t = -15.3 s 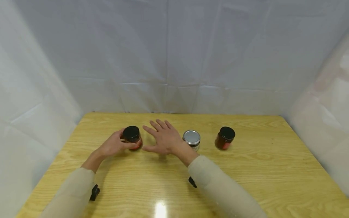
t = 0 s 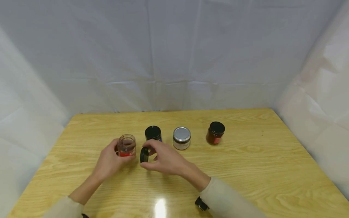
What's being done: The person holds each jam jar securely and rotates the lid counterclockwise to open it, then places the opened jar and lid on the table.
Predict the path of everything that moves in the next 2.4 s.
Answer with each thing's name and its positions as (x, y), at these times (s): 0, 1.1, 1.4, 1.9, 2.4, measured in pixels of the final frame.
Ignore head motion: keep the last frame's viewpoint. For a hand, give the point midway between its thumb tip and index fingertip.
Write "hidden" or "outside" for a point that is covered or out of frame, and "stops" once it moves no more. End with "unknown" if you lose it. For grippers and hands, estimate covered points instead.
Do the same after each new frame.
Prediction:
glass jam jar with red label: (127, 148) (128, 140) stops
black jar lid with white underside: (145, 156) (142, 155) (143, 155) (143, 156) (137, 159)
left hand: (128, 146) (128, 140) (128, 139) (123, 145) (117, 158)
right hand: (138, 154) (136, 154) (137, 154) (138, 154) (133, 158)

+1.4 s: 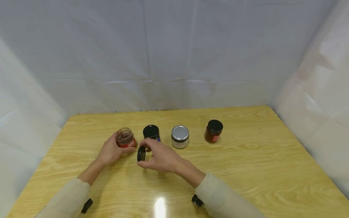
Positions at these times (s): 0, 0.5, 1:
left hand: (127, 139) (121, 145) (116, 158)

